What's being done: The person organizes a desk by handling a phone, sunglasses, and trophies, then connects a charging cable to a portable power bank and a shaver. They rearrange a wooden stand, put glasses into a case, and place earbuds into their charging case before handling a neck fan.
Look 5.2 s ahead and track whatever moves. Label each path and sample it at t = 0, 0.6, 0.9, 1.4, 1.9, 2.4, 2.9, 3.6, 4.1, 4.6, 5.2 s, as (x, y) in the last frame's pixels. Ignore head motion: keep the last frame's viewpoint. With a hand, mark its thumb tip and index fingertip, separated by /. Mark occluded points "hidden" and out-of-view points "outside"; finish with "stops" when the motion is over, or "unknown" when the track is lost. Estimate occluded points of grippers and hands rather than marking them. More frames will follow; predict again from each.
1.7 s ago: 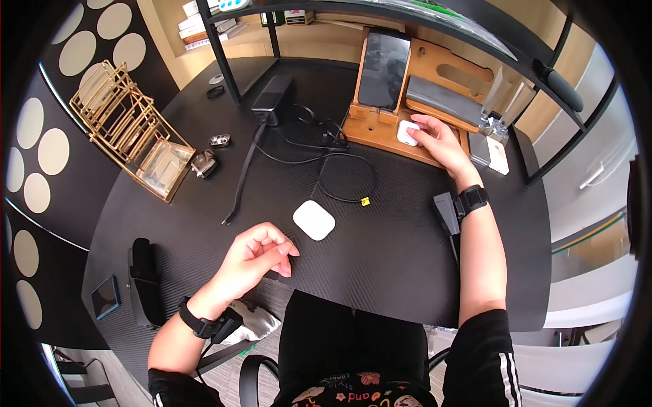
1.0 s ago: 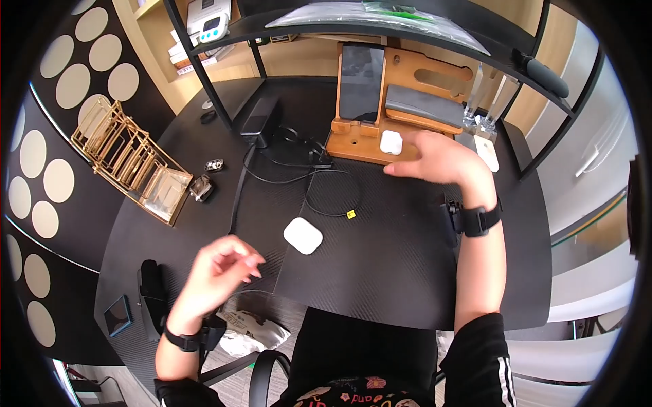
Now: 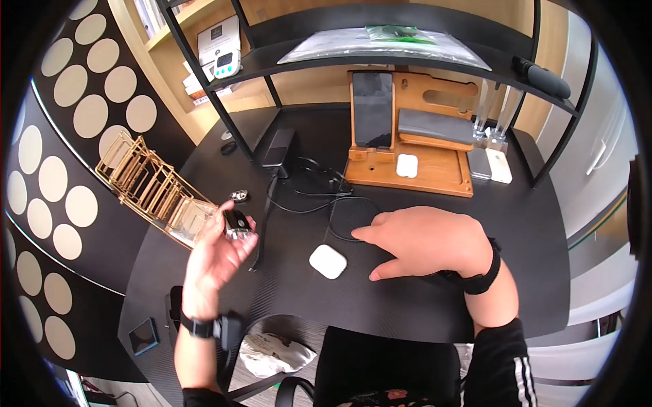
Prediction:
metallic electric shaver body: (237, 224) (248, 270) (249, 268) (250, 268) (261, 258) (281, 245) (297, 253) (305, 238) (297, 242) stops
twin rotary shaver head: (239, 196) (233, 189) (231, 185) (226, 179) (316, 216) (327, 219) (334, 221) (332, 218) (323, 220) (321, 223) (313, 231)
left hand: (217, 213)/(234, 205) (223, 253)/(252, 262) (227, 253)/(257, 261) (227, 251)/(264, 261) (242, 235)/(269, 250) (255, 230)/(287, 233) (270, 237)/(303, 239) (289, 244)/(306, 235) (275, 239)/(307, 241) (273, 237)/(311, 242) (278, 240)/(307, 238)
right hand: (380, 275)/(367, 235) (240, 206)/(235, 194) (240, 207)/(236, 201) (232, 187)/(222, 168) (324, 205)/(325, 198) (335, 210)/(338, 215) (337, 213)/(343, 217) (340, 215)/(343, 215) (330, 229)/(335, 209) (325, 236)/(333, 209) (321, 242)/(325, 225)

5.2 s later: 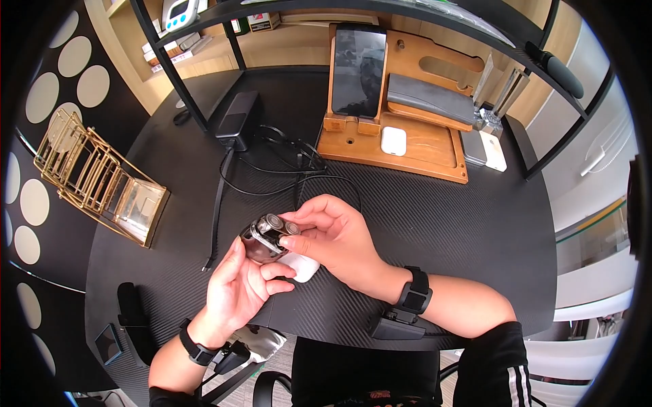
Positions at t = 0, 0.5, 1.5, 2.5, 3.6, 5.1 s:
twin rotary shaver head: (278, 227) (276, 228) (277, 230) (276, 221) (293, 244) (263, 260)
left hand: (233, 237)/(269, 232) (233, 238)/(267, 230) (236, 239)/(268, 230) (233, 240)/(279, 238) (245, 242)/(281, 240) (233, 231)/(266, 247)
right hand: (288, 241)/(294, 217) (288, 243)/(294, 218) (284, 251)/(289, 219) (279, 268)/(273, 218) (281, 273)/(278, 225) (383, 154)/(404, 119)

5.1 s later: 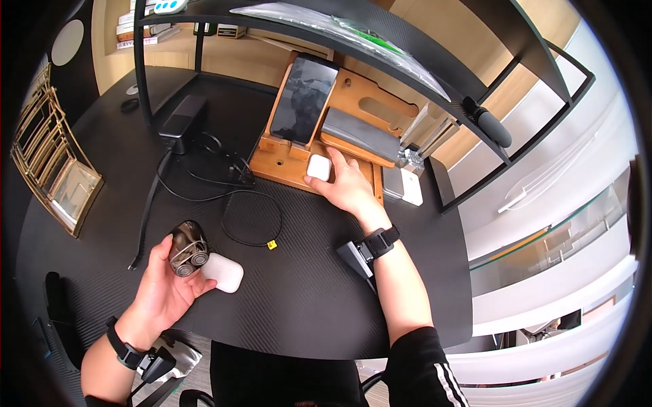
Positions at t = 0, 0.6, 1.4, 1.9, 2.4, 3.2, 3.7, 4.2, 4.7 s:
small white earbud case: (319, 168) (368, 182) stops
metallic electric shaver body: (188, 245) (190, 246) (173, 253) (77, 224) (92, 192) (117, 217) (130, 243) (125, 232) (129, 235)
twin rotary shaver head: (192, 264) (193, 264) (174, 276) (83, 259) hidden hidden hidden hidden hidden
flat black charging cable: (146, 209) (146, 209) (146, 209) (152, 183) (157, 158) (151, 182) (152, 172) stops
left hand: (166, 230)/(195, 250) (167, 233)/(195, 254) (154, 233)/(185, 258) (56, 209)/(86, 236) (71, 184)/(100, 172) (93, 180)/(119, 200) (103, 188)/(131, 221) (95, 189)/(119, 210) (100, 191)/(122, 212)
right hand: (309, 178)/(334, 150) (359, 194)/(369, 174) (229, 242)/(216, 222) (144, 263)/(137, 252) (148, 160)/(142, 176) (139, 178)/(131, 189) (137, 199)/(133, 205) (130, 226)/(140, 229) (138, 228)/(147, 227)

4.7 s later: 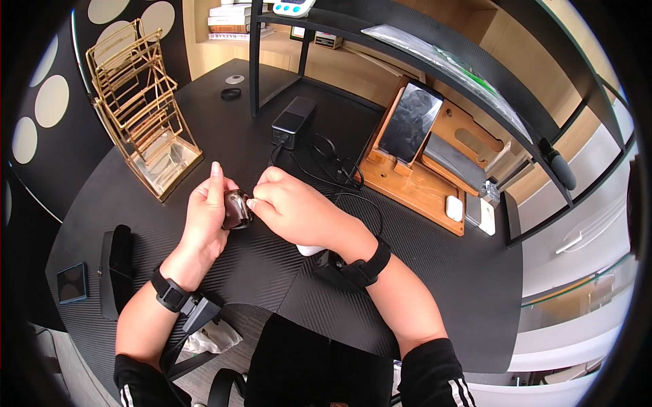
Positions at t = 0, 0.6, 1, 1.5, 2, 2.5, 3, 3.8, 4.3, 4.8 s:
metallic electric shaver body: (235, 210) (245, 206) (246, 202) (245, 224) (267, 212) (289, 224) (287, 248) (328, 230) (378, 197) (328, 205)
twin rotary shaver head: hidden hidden hidden hidden (262, 230) (285, 239) (288, 265) (337, 245) (387, 197) (337, 210)
flat black charging cable: (273, 159) (271, 163) (270, 166) (268, 170) (290, 171) (290, 178) (287, 196) (306, 184) (317, 173) (296, 165)
left hand: (213, 163)/(233, 188) (218, 164)/(238, 183) (218, 159)/(232, 169) (221, 207)/(234, 189) (236, 206)/(252, 178) (261, 226)/(273, 186) (263, 246)/(272, 208) (328, 235)/(316, 184) (359, 229)/(371, 177) (324, 226)/(340, 186)
right hand: (254, 205)/(259, 207) (256, 197)/(253, 197) (262, 174)/(256, 190) (252, 186)/(246, 192) (321, 217)/(304, 202) (345, 232)/(332, 232) (336, 244)/(328, 246) (341, 229)/(321, 206) (373, 198)/(360, 206) (364, 204)/(332, 210)

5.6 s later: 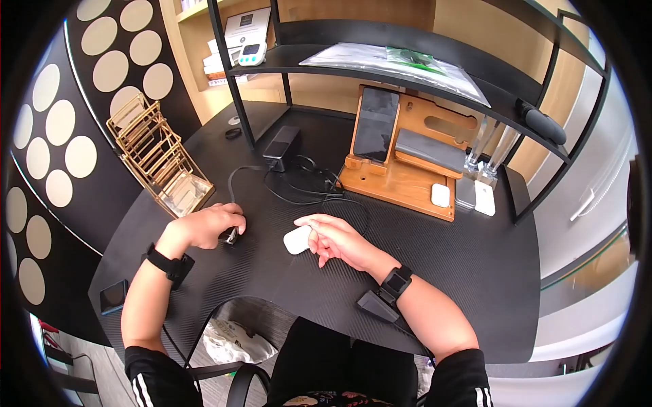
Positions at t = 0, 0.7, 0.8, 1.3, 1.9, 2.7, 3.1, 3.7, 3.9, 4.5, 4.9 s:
metallic electric shaver body: (230, 234) (227, 243) (225, 247) (216, 254) hidden hidden hidden (213, 246) stops
flat black charging cable: (232, 176) (232, 182) (232, 185) (235, 193) (240, 195) stops
black-framed glasses: (317, 177) (317, 177) (317, 177) (317, 177) (317, 177) (317, 177) (317, 177) (319, 196) (325, 192) (311, 171) (312, 172)
left hand: (213, 238)/(241, 231) (211, 245)/(235, 239) (211, 248)/(233, 241) (205, 257)/(221, 253) (231, 261)/(236, 244) (253, 261)/(262, 239) (289, 193)/(295, 176) (294, 187)/(296, 184) (292, 181)/(295, 178) (286, 215)/(297, 210) (304, 253)/(316, 243)
right hand: (311, 220)/(296, 223) (309, 232)/(295, 226) (308, 233)/(296, 226) (308, 236)/(295, 227) (306, 238)/(295, 228) (305, 240)/(295, 229) (306, 242)/(303, 243) (302, 244)/(302, 244) (304, 241)/(301, 243) (316, 217)/(319, 193) (318, 241)/(314, 214)

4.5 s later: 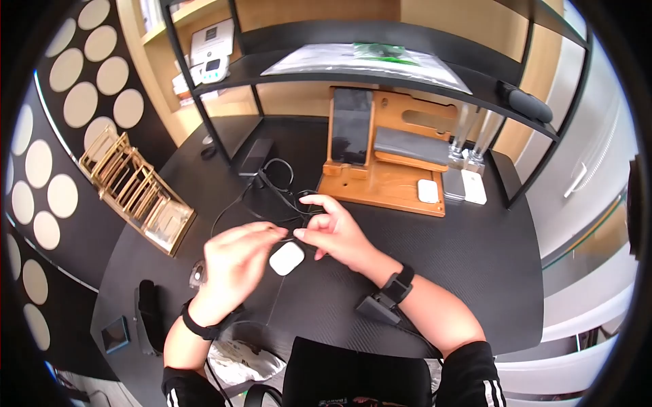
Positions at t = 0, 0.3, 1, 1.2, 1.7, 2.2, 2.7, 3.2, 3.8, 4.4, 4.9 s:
black-framed glasses: (285, 189) (285, 190) (281, 217) (276, 223) (280, 239) (299, 219) (310, 227) (299, 252) (257, 229) (259, 231) (252, 229)
left hand: (266, 239)/(276, 233) (290, 277)/(299, 267) (290, 274)/(298, 267) (267, 249)/(260, 224) (274, 253)/(276, 242) (282, 258)/(290, 251) (288, 256)/(268, 201) (286, 244)/(300, 246) (241, 218)/(262, 223) (245, 219)/(266, 226) (235, 218)/(255, 222)
right hand: (298, 235)/(298, 208) (305, 258)/(297, 231) (305, 254)/(298, 236) (298, 250)/(297, 242) (298, 248)/(307, 237) (308, 217)/(284, 208) (304, 227)/(296, 216) (295, 268)/(305, 265) (347, 234)/(352, 214) (329, 262)/(323, 251) (339, 261)/(338, 256)

